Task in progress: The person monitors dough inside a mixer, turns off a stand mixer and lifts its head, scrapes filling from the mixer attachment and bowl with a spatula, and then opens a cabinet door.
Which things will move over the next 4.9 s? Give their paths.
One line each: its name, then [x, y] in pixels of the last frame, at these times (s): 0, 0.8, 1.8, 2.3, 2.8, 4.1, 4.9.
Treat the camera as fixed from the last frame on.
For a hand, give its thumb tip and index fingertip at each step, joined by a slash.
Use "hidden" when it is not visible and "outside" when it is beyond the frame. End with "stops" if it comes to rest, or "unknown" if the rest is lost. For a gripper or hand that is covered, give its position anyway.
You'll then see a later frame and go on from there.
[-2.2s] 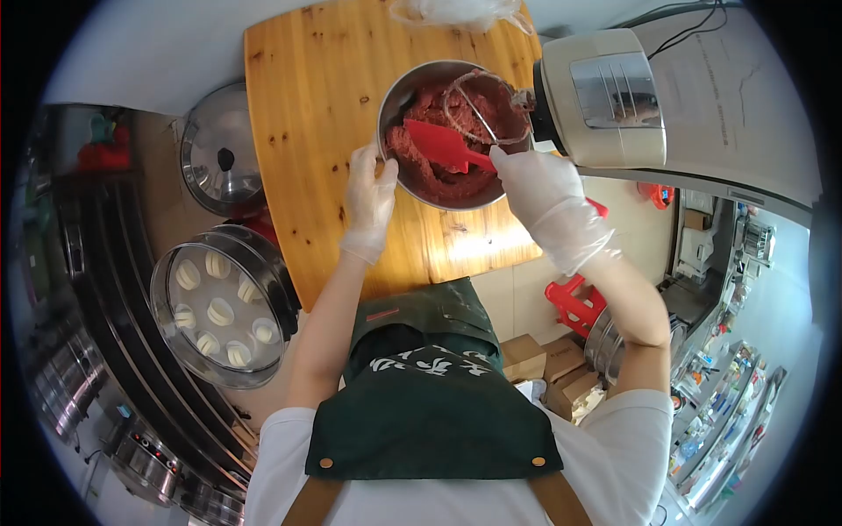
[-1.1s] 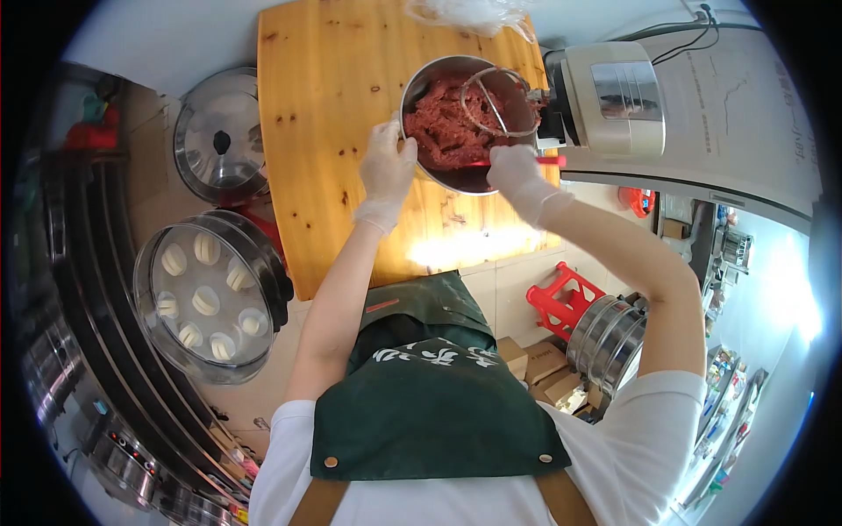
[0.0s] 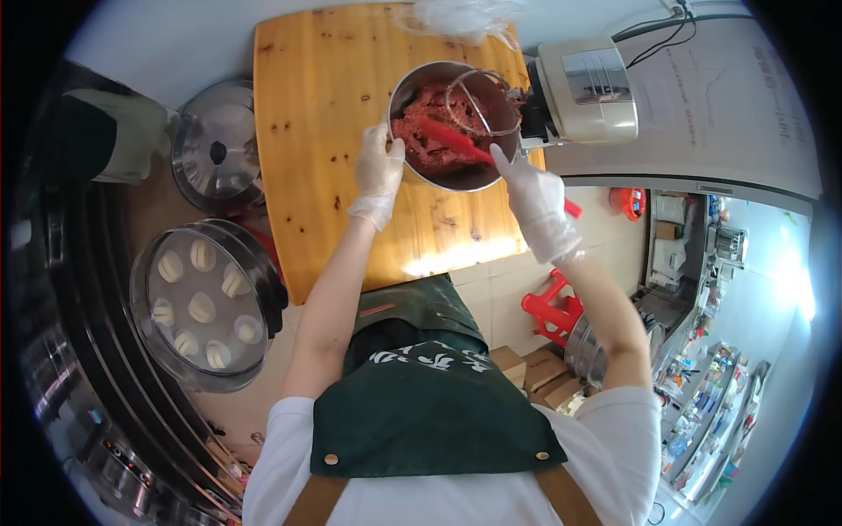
red silicone spatula: [484, 156] [533, 187] [476, 177] [460, 176] [506, 224] [530, 182] [500, 216]
left hand: [399, 140]/[392, 126] [400, 140]/[392, 124] [314, 205]/[314, 191] [291, 237]/[289, 221] [302, 232]/[302, 216] [302, 246]/[304, 231] [313, 249]/[313, 234]
right hand: [506, 179]/[498, 160] [562, 213]/[556, 201] [512, 214]/[497, 180] [490, 211]/[479, 178] [518, 254]/[517, 228] [557, 217]/[541, 184] [510, 247]/[506, 227]

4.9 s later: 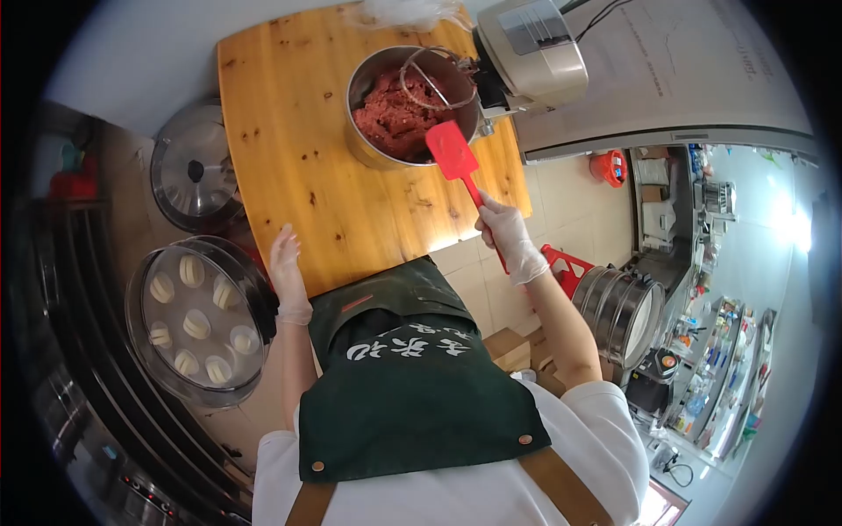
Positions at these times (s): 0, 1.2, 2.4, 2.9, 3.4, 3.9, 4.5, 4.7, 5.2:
red silicone spatula: [470, 184] [491, 140] [444, 138] [284, 208] [277, 203] [269, 204] [275, 201] [275, 201] hidden
left hand: [290, 241]/[289, 228] [280, 244]/[279, 232] [281, 254]/[278, 242] [250, 308]/[247, 297] [249, 313]/[246, 303] [261, 285]/[259, 275] [393, 243]/[389, 234] [478, 239]/[472, 232] [589, 192]/[583, 188]
right hand: [484, 212]/[478, 194] [517, 146]/[507, 141] [449, 179]/[440, 159] [298, 210]/[281, 197] [290, 201]/[270, 190] [320, 222]/[314, 191] [473, 357]/[471, 359] [509, 344]/[504, 350] [619, 255]/[615, 253]

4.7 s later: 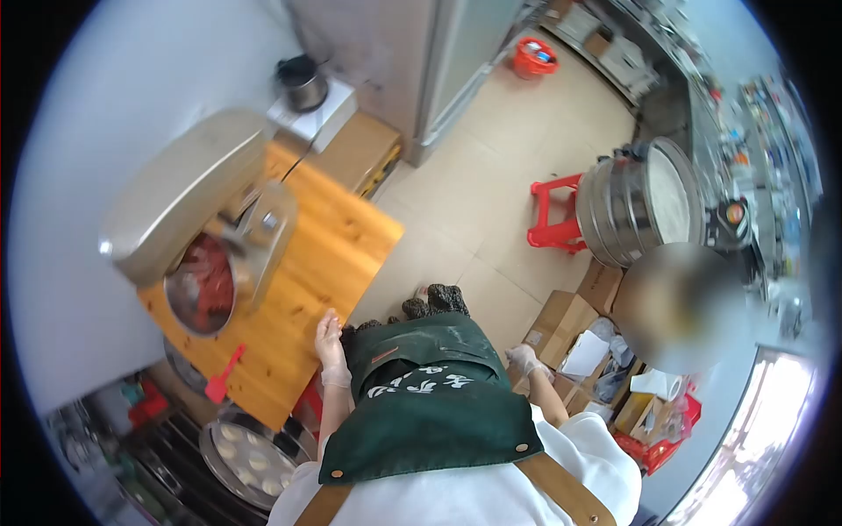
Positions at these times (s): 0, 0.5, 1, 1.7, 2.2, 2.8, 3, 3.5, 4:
left hand: [334, 320]/[333, 312] [439, 147]/[434, 147] [586, 50]/[585, 54] [626, 41]/[623, 44] [658, 59]/[654, 60] [684, 117]/[682, 120] [681, 132]/[681, 135] [681, 130]/[681, 132] [648, 110]/[645, 112]
right hand: [504, 351]/[505, 357] [561, 166]/[558, 165] [640, 117]/[634, 114] [689, 125]/[683, 127] [697, 146]/[687, 148] [684, 124]/[679, 125] [674, 112]/[670, 113] [674, 123]/[672, 129] [662, 122]/[663, 131]

